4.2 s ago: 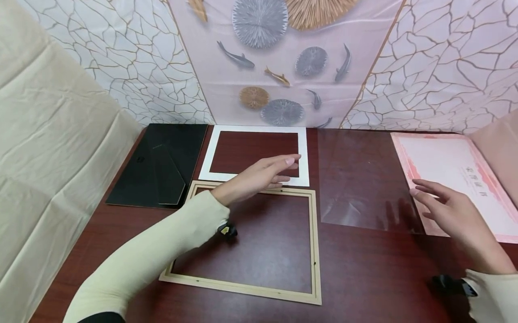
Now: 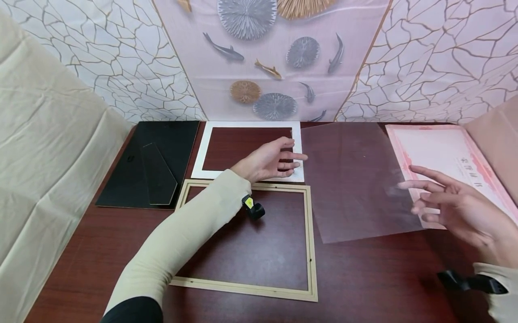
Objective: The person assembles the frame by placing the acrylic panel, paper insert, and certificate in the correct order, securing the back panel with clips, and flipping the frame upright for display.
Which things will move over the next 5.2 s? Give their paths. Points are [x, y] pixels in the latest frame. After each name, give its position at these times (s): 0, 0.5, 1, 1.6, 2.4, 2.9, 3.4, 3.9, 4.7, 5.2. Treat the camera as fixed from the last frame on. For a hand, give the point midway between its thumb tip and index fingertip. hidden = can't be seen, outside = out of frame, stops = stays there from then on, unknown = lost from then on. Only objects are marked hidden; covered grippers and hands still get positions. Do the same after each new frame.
clear acrylic panel: [356, 178] [348, 194] [332, 216] [302, 210] [259, 216] [242, 227] [241, 231] stops
left hand: [299, 144] [277, 143] [268, 169] [235, 183] [198, 208] [182, 227] [182, 233] [183, 234] [182, 237] [184, 239]
right hand: [417, 181] [408, 188] [391, 189] [387, 181] [333, 193] [316, 203] [312, 205] [310, 205] stops

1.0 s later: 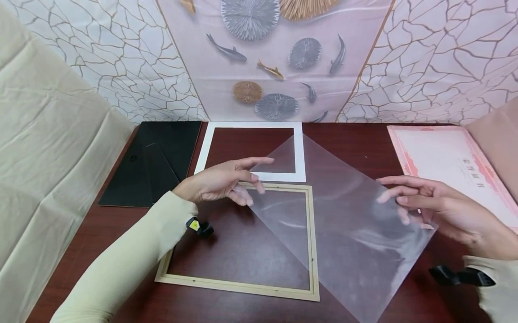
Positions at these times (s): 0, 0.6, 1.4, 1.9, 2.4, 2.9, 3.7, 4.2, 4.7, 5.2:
clear acrylic panel: [333, 216] [304, 210] [261, 216] [244, 226] [243, 230] [244, 233] stops
left hand: [270, 169] [237, 182] [200, 207] [184, 227] [184, 232] [185, 233] [185, 237] [186, 238] [189, 240] [191, 250]
right hand: [393, 189] [389, 181] [335, 193] [317, 203] [313, 205] [312, 205] [311, 203] stops

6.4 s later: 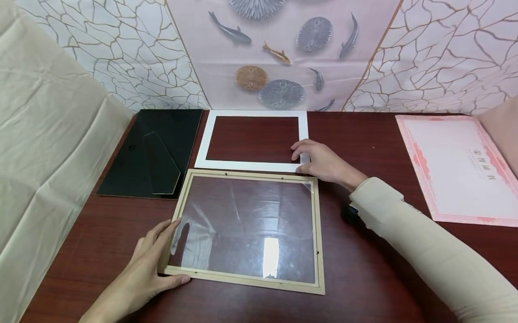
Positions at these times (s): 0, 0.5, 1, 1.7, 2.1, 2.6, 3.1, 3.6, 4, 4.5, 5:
clear acrylic panel: [247, 226] [247, 226] [247, 226] [247, 226] [247, 226] [249, 221] [257, 199] [260, 176] [262, 172] [265, 167] [266, 166]
white paper mat insert: [254, 139] [255, 139] [255, 138] [261, 137] [267, 138] [262, 142] [264, 151] [267, 158] [267, 162] stops
light wooden picture frame: [247, 226] [247, 226] [247, 226] [247, 226] [247, 226] [249, 221] [257, 197] [260, 176] [262, 172] [265, 167] [266, 166]
left hand: [194, 246] [194, 247] [194, 246] [194, 246] [189, 245] [193, 243] [205, 218] [211, 198] [214, 196] [218, 189] [218, 186]
right hand: [300, 166] [299, 169] [297, 164] [302, 166] [309, 169] [310, 178] [315, 191] [319, 196] [316, 198] [312, 197] [311, 198]

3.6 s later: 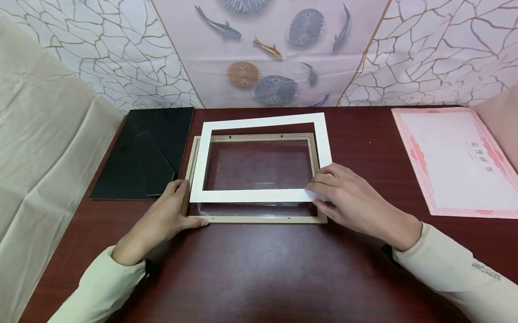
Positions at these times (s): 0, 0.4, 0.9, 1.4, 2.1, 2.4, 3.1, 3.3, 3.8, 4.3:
clear acrylic panel: [255, 175] [257, 171] [260, 166] stops
light wooden picture frame: [255, 175] [257, 171] [260, 166] stops
left hand: [205, 199] [208, 196] [213, 190] [213, 186] [212, 187] [212, 186] [213, 187] [213, 187] [212, 186] [211, 181]
right hand: [315, 194] [312, 196] [308, 195] [307, 195] [307, 196] [316, 190] [316, 157] [315, 154] [317, 158] [321, 169]

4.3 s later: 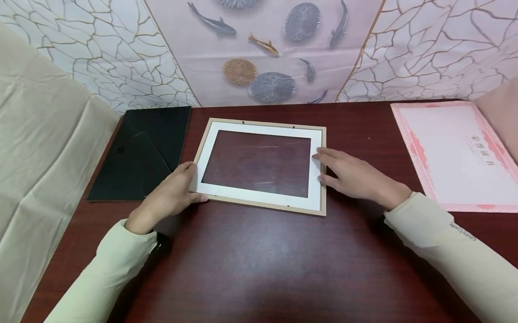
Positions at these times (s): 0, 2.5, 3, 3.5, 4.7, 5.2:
pink-bordered certificate: [456, 155] hidden [451, 154] [436, 152] [255, 132] [265, 151]

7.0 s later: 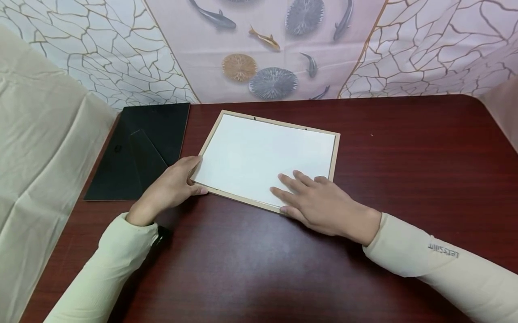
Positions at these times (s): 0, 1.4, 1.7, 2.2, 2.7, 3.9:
light wooden picture frame: [268, 162] [267, 163] [271, 165] [282, 169] [282, 169] [295, 159]
pink-bordered certificate: [268, 161] [267, 163] [271, 165] [281, 169] [282, 169] [294, 159]
left hand: [210, 172] [233, 189] [233, 182] [240, 171] [248, 193] [251, 168]
right hand: [282, 199] [329, 150] [339, 166] [346, 180] [326, 161] [342, 188]

